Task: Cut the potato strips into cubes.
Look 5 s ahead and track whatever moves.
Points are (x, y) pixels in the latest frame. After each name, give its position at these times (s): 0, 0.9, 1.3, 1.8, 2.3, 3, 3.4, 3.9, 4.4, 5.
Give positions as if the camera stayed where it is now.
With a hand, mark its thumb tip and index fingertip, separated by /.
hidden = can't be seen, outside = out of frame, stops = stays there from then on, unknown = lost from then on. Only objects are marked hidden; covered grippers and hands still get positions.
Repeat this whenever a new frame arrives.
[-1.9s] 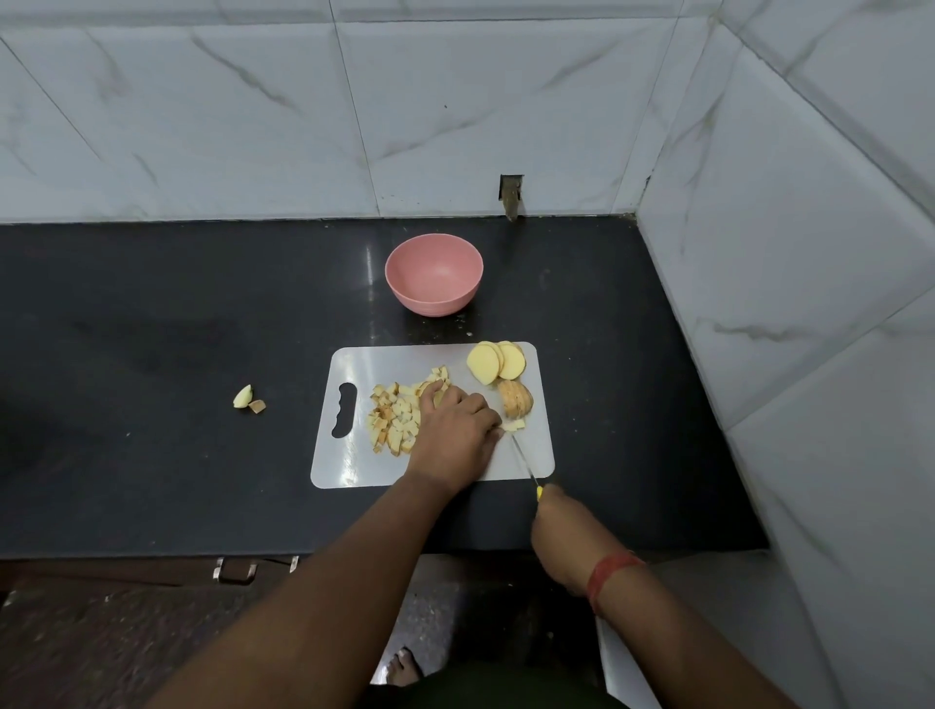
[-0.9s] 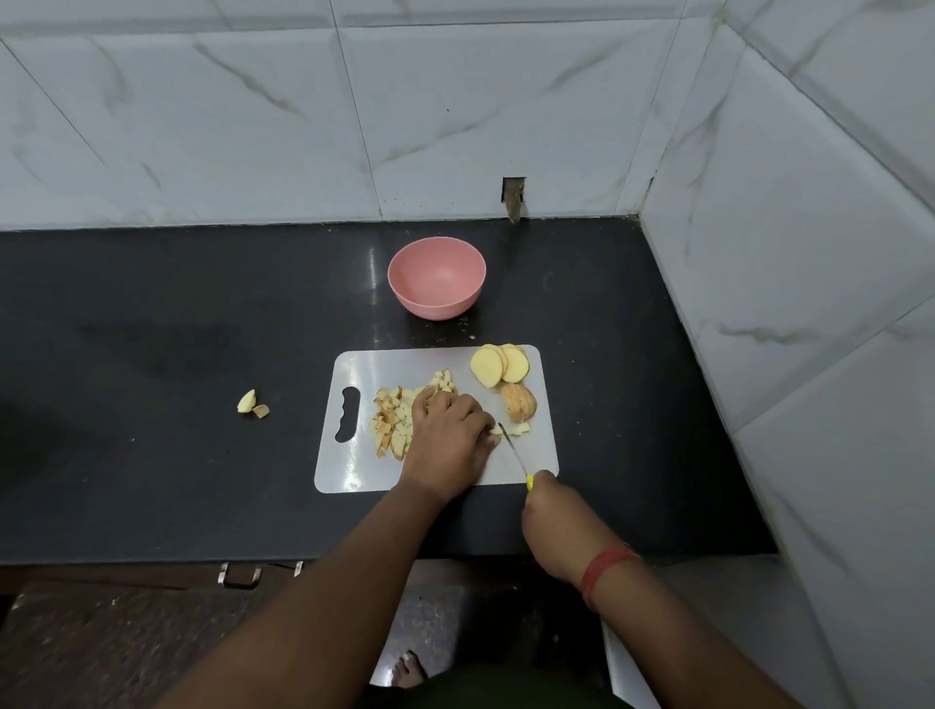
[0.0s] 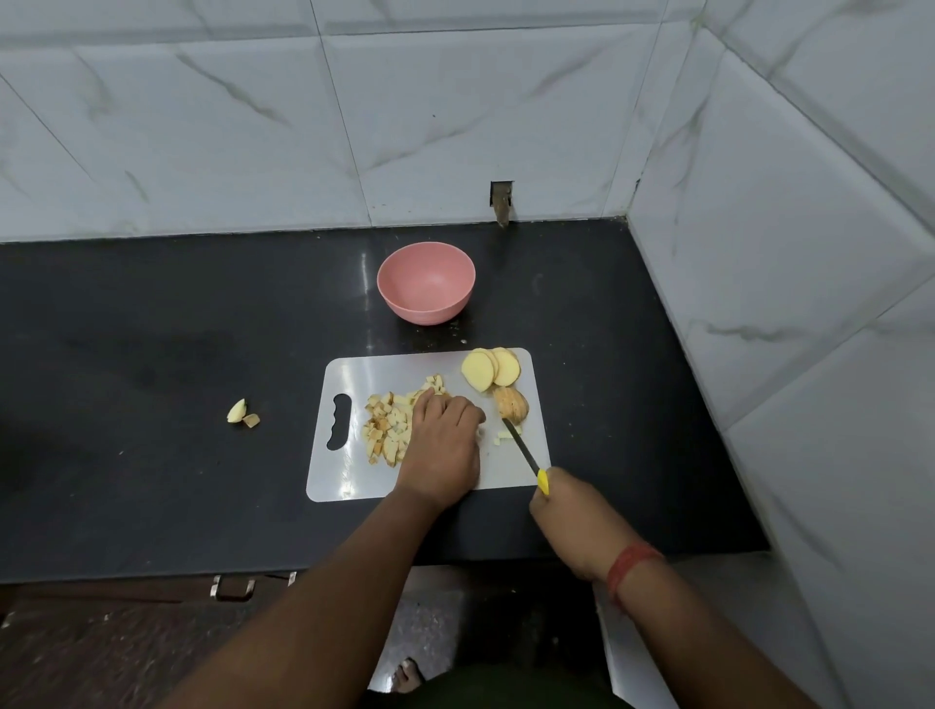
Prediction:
yellow-handled knife: (532, 460) (547, 431) (546, 427) (547, 429) (547, 432) (541, 437) (546, 431) (547, 431) (549, 434) (547, 450)
potato half slice: hidden hidden hidden hidden hidden (478, 441) (488, 440) (502, 438) (512, 448) (508, 447)
left hand: (467, 434)/(475, 424) (486, 417)/(477, 401) (490, 401)/(489, 395) (487, 402)/(495, 401) (485, 405)/(487, 403) (463, 412)/(473, 388) (497, 450)/(527, 426) (478, 445)/(493, 421) (504, 459)/(500, 437) (514, 463)/(490, 446)
right hand: (542, 492)/(543, 503) (544, 460)/(548, 475) (544, 460)/(547, 473) (545, 461)/(548, 476) (546, 465)/(549, 480) (539, 468)/(535, 479) (542, 462)/(544, 477) (543, 460)/(548, 479) (543, 463)/(554, 483) (545, 477)/(543, 490)

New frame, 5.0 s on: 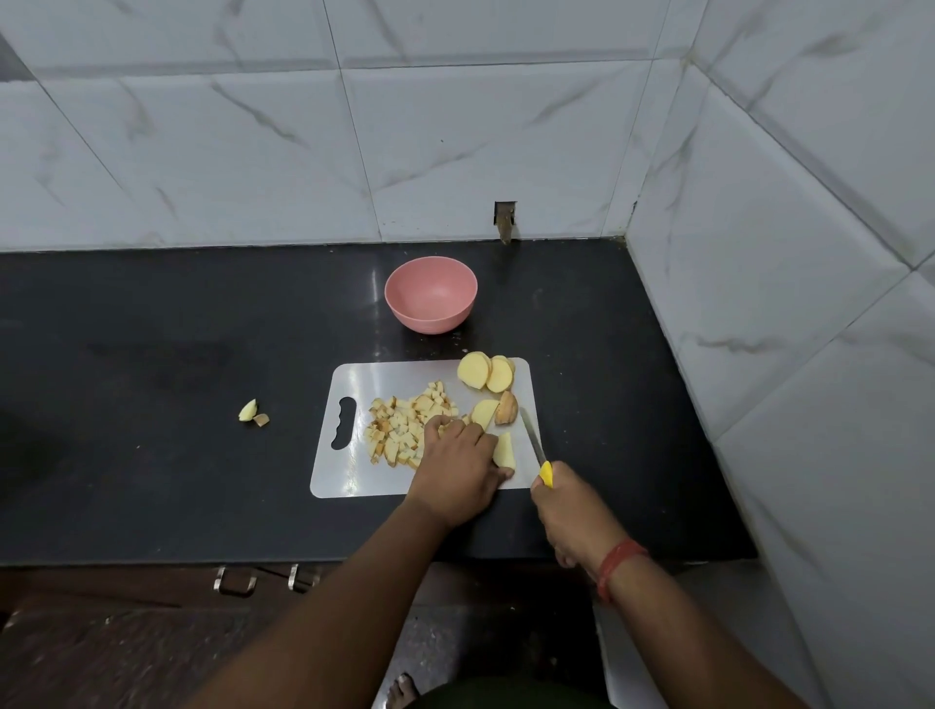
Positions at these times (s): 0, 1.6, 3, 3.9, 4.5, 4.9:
yellow-handled knife: (539, 452) (530, 499) (532, 497) (548, 480) (526, 485) (523, 486)
left hand: (509, 466)/(487, 449) (507, 458)/(489, 447) (503, 454)/(489, 448) (496, 458)/(493, 453) stops
right hand: (537, 478)/(535, 491) (542, 542)/(539, 523) (549, 540)/(547, 524) (563, 515)/(562, 507) (542, 519)/(543, 526) (541, 531)/(537, 519)

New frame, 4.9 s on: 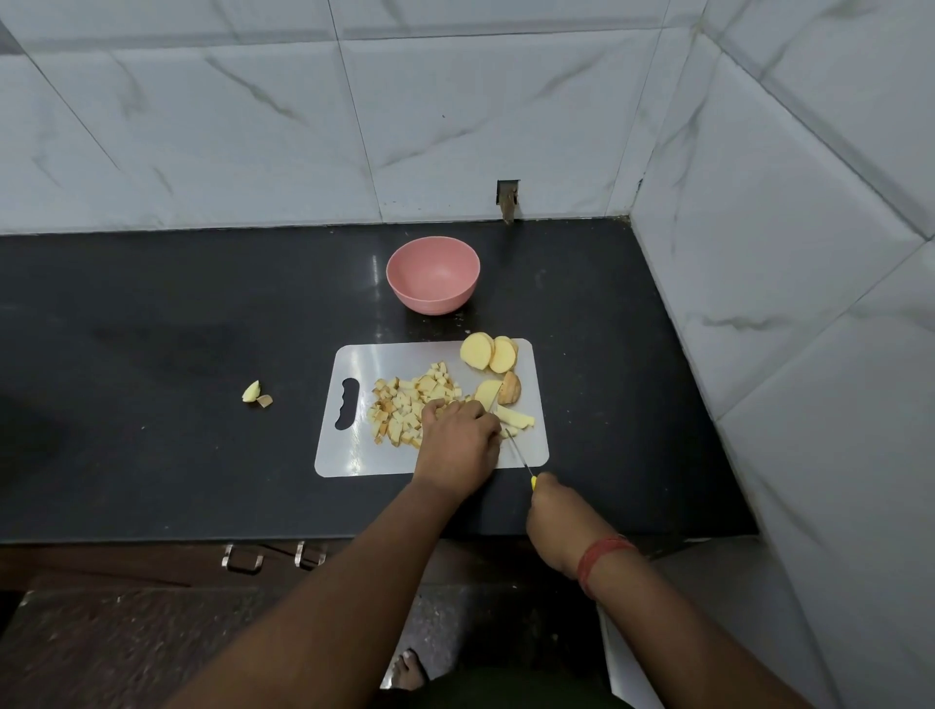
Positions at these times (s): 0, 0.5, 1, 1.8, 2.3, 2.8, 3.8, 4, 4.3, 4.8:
yellow-handled knife: (526, 465) (535, 472) (515, 461) (538, 451) (558, 424) (553, 433) (537, 451) (533, 454) (530, 455) (528, 461)
left hand: (493, 434)/(490, 436) (486, 437)/(489, 436) (488, 434)/(480, 432) (479, 438)/(487, 425) (461, 433)/(468, 423) (496, 440)/(500, 433) (476, 443)/(501, 420) (481, 441)/(501, 419) (480, 442)/(496, 426) (497, 430)/(495, 432)
right hand: (544, 508)/(541, 497) (549, 507)/(548, 498) (530, 507)/(533, 492) (548, 485)/(550, 491) (558, 451)/(560, 462) (557, 460)/(561, 473) (543, 482)/(549, 490) (542, 484)/(547, 493) (540, 484)/(543, 490) (542, 503)/(542, 489)

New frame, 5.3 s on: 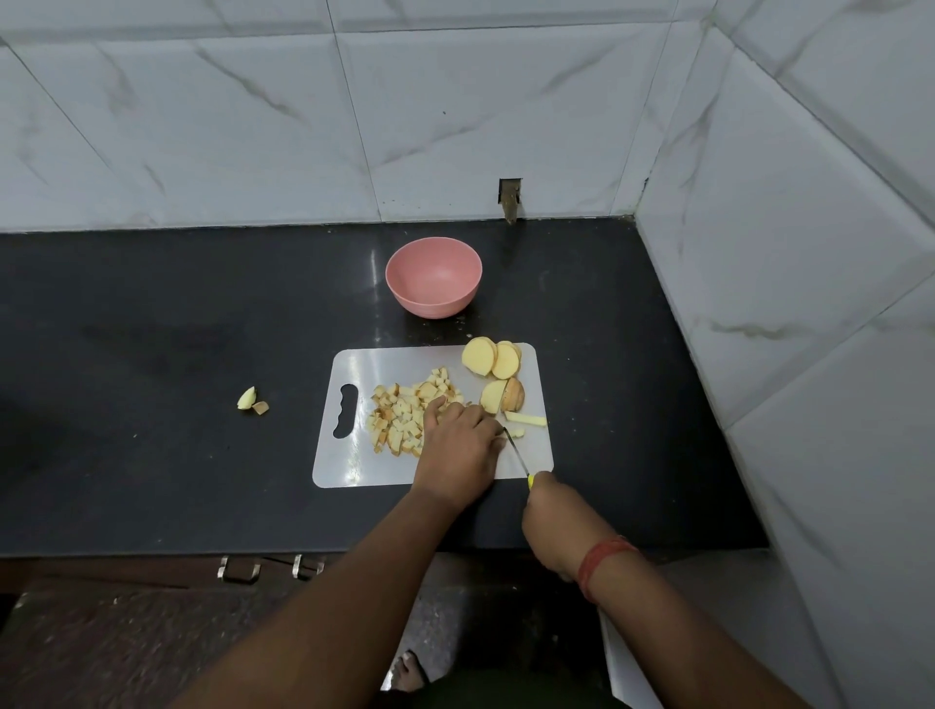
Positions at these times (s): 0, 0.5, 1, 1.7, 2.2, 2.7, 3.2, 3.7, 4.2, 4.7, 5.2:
yellow-handled knife: (523, 463) (533, 475) (516, 463) (555, 421) (554, 430) (554, 450) (541, 455) (544, 461) (532, 462) (531, 464) (531, 476)
left hand: (495, 437)/(490, 440) (497, 438)/(488, 432) (485, 438)/(480, 438) (497, 445)/(508, 429) (501, 431)/(513, 408) (497, 441)/(506, 429) (494, 444)/(499, 435) (498, 431)/(504, 425) (497, 437)/(504, 433) (497, 434)/(493, 431) (499, 430)/(494, 428)
right hand: (535, 498)/(531, 495) (550, 516)/(546, 510) (536, 505)/(533, 500) (557, 448)/(558, 461) (561, 455)/(561, 471) (563, 479)/(563, 489) (551, 491)/(550, 483) (563, 510)/(560, 500) (540, 500)/(541, 488) (541, 498)/(536, 492) (546, 525)/(540, 512)

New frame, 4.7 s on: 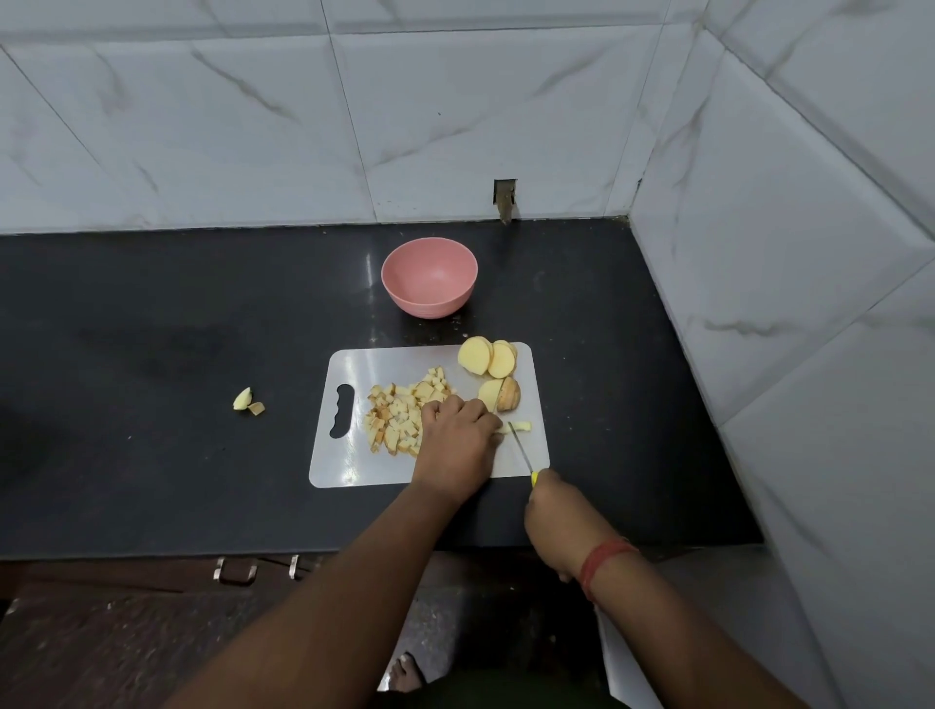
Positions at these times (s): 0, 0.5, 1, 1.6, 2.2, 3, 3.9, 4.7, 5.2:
yellow-handled knife: (527, 462) (527, 475) (516, 461) (541, 444) (550, 414) (548, 414) (548, 442) (532, 433) (548, 483)
potato half slice: (489, 393) (489, 393) (489, 393) (489, 393) (493, 385) hidden (525, 424) stops
left hand: (493, 433)/(490, 430) (496, 429)/(491, 427) (489, 431)/(481, 426) (479, 436)/(486, 414) (492, 412)/(489, 399) (474, 397)/(472, 381) (525, 433)/(512, 407) (526, 430)/(517, 419) (525, 429)/(516, 419)
right hand: (537, 496)/(533, 490) (543, 523)/(537, 510) (528, 497)/(526, 493) (549, 476)/(549, 489) (550, 440)/(550, 457) (547, 439)/(550, 451) (554, 470)/(557, 477) (531, 480)/(531, 478) (564, 522)/(564, 510)

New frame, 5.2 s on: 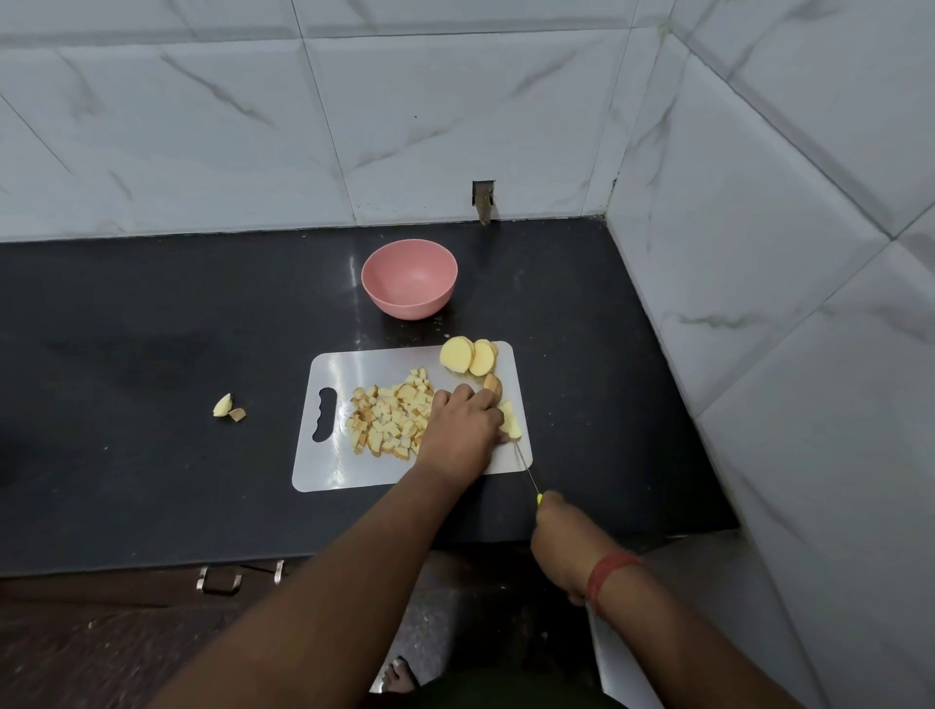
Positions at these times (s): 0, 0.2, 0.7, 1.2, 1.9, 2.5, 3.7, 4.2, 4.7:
yellow-handled knife: (530, 478) (539, 466) (518, 447) (513, 441) (535, 473) (530, 464) (506, 463) (506, 465) (499, 463)
left hand: (508, 426)/(499, 417) (503, 428)/(496, 413) (496, 426)/(488, 418) (498, 428)/(488, 427) (500, 431)/(490, 426) (496, 434)/(485, 428) (482, 433)/(474, 433) (473, 437)/(467, 429) (474, 435)/(467, 430)
right hand: (547, 516)/(548, 504) (554, 504)/(552, 507) (530, 489)/(530, 479) (523, 478)/(524, 468) (557, 515)/(551, 507) (544, 497)/(545, 498) (519, 500)/(520, 489) (521, 508)/(520, 499) (517, 509)/(516, 493)

